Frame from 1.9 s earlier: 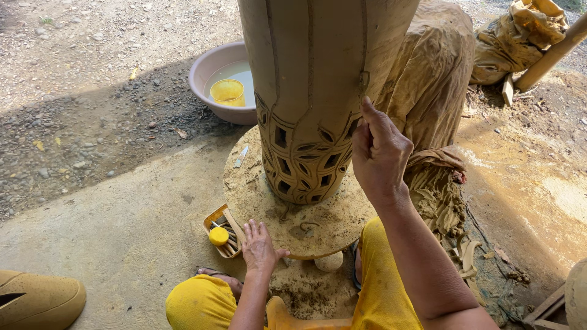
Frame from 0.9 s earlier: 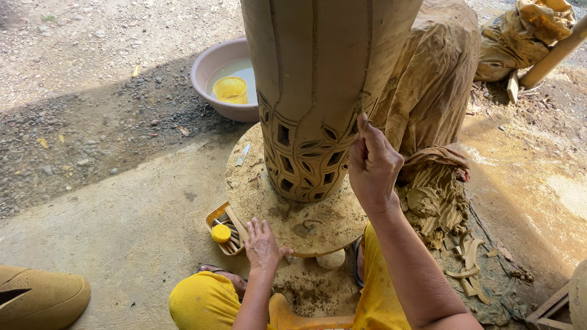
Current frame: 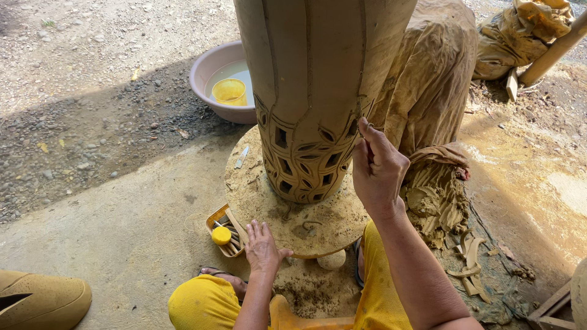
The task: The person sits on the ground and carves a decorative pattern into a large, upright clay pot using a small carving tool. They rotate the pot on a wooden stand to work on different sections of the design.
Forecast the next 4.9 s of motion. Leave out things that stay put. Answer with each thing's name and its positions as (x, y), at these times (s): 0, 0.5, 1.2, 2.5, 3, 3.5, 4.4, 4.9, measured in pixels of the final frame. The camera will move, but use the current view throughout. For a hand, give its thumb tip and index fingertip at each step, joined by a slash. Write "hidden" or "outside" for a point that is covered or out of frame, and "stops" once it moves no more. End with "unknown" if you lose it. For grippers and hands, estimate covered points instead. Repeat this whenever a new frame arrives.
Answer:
tall carved clay pot: (315, 96) (315, 96) (315, 96) (316, 76) (316, 83) stops
small carving tool: (360, 112) (361, 114) (354, 124) (379, 27) (377, 22) (375, 22) (371, 66) (366, 89)
left hand: (294, 255)/(262, 218) (294, 257)/(262, 221) (293, 253)/(261, 216) (295, 249)/(261, 214) (293, 249)/(260, 211) (287, 250)/(257, 211) (284, 250)/(258, 211) (281, 251)/(256, 211)
right hand: (363, 138)/(362, 123) (362, 142)/(361, 122) (353, 147)/(353, 129) (385, 64)/(383, 38) (383, 58)/(382, 32) (380, 62)/(380, 38) (375, 98)/(374, 78) (367, 117)/(368, 99)

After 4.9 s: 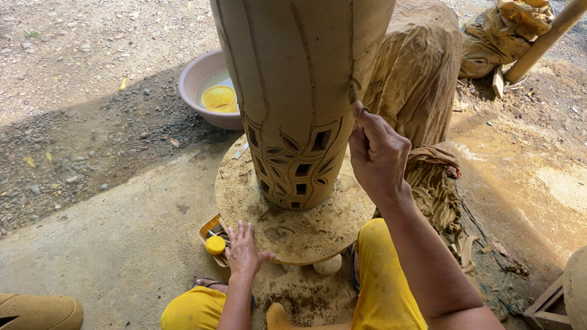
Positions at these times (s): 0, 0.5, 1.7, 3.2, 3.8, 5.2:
small carving tool: (353, 95) (349, 117) (385, 148) (343, 136) (359, 139) (365, 130)
right hand: (356, 123)/(355, 105) (349, 144)/(347, 127) (405, 167)/(398, 157) (329, 132)/(338, 140) (345, 133)/(353, 137) (321, 95)/(335, 101)

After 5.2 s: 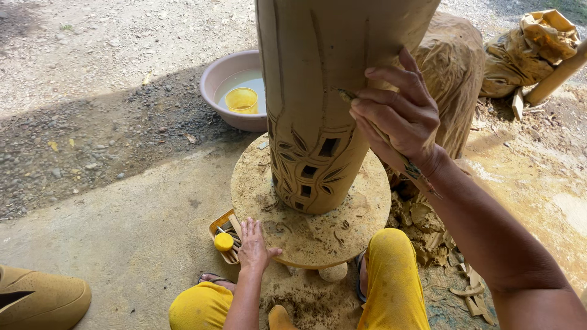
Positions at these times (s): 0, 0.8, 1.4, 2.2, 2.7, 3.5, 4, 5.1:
small carving tool: (385, 139) (382, 140) (410, 135) (379, 145) (372, 138) (394, 135) (434, 121) (341, 281)
left hand: (284, 253)/(255, 213) (286, 253)/(258, 214) (285, 252)/(258, 213) (287, 252)/(256, 212) (286, 252)/(257, 212) (286, 252)/(257, 211) (286, 252)/(257, 211) (308, 232)/(313, 233)
right hand: (344, 102)/(357, 108) (341, 97)/(354, 101) (371, 96)/(377, 97) (345, 103)/(352, 111) (342, 93)/(348, 100) (356, 91)/(364, 96) (384, 75)/(393, 87) (319, 262)/(319, 256)

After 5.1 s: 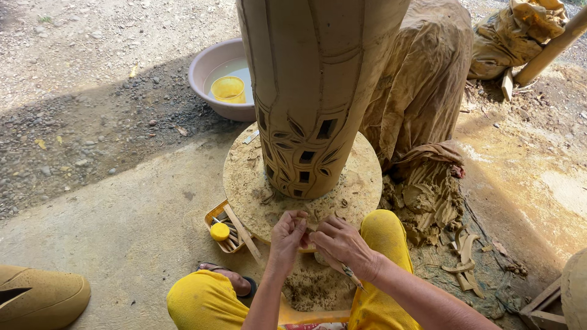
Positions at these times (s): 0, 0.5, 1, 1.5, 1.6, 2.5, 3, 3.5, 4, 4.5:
tall carved clay pot: (314, 93) (312, 104) (311, 115) (313, 122) (312, 122) (312, 107) (315, 105) stops
small carving tool: (336, 263) (369, 241) (356, 237) (393, 210) (354, 193) (362, 209) (394, 160) (389, 153) (378, 156) (377, 157)
left hand: (303, 218)/(308, 219) (293, 246)/(272, 215) (301, 243)/(286, 213) (291, 242)/(283, 212) (290, 242)/(282, 211) (279, 239)/(276, 208) (301, 239)/(276, 210) (288, 239)/(271, 209) (283, 239)/(270, 209) (280, 239)/(267, 208)
right hand: (315, 246)/(314, 240) (335, 213)/(327, 198) (330, 234)/(326, 226) (359, 187)/(361, 178) (332, 200)/(330, 185) (328, 188)/(327, 167) (361, 132)/(370, 133) (352, 123)/(355, 122) (340, 120)/(347, 128) (338, 126)/(345, 129)

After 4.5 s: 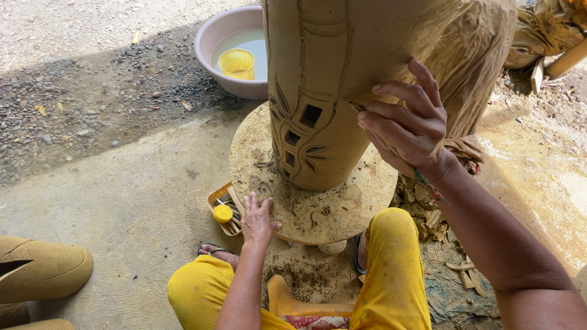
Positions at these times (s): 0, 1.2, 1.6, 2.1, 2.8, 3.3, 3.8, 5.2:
small carving tool: (398, 154) (385, 135) (384, 134) (379, 137) (393, 144) (406, 157) (422, 161) (389, 164)
left hand: (283, 225)/(272, 193) (286, 194)/(268, 171) (335, 148)/(303, 119) (345, 137)/(317, 119) (342, 139)/(316, 121) stops
right hand: (358, 116)/(366, 119) (359, 115)/(370, 118) (360, 116)/(371, 120) (354, 121)/(365, 124) (367, 116)/(376, 120) (375, 121)/(383, 126) (390, 117)/(397, 129) (359, 129)/(366, 135)

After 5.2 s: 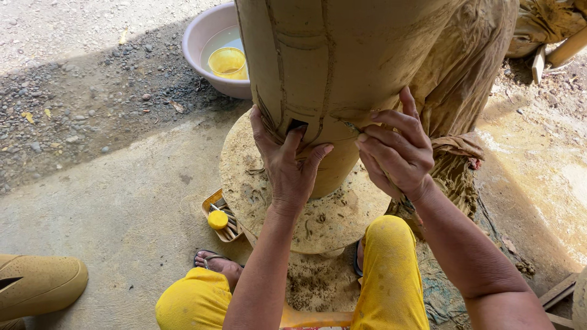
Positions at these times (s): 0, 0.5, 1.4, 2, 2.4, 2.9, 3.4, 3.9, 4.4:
small carving tool: (385, 172) (417, 168) (374, 178) (370, 188) (372, 200) (363, 187) (352, 188) (363, 194) (426, 162)
left hand: (332, 146)/(305, 128) (331, 146)/(305, 129) (334, 146)/(308, 124) (330, 156)/(306, 128) (329, 158)/(309, 129) (328, 158)/(308, 128) (330, 157)/(309, 129) (328, 158)/(308, 129) (340, 144)/(312, 121)
right hand: (353, 135)/(361, 142) (375, 130)/(384, 135) (344, 137)/(357, 140) (354, 144)/(361, 155) (360, 156)/(359, 166) (343, 141)/(353, 148) (336, 142)/(345, 155) (349, 152)/(353, 164) (370, 119)/(385, 128)

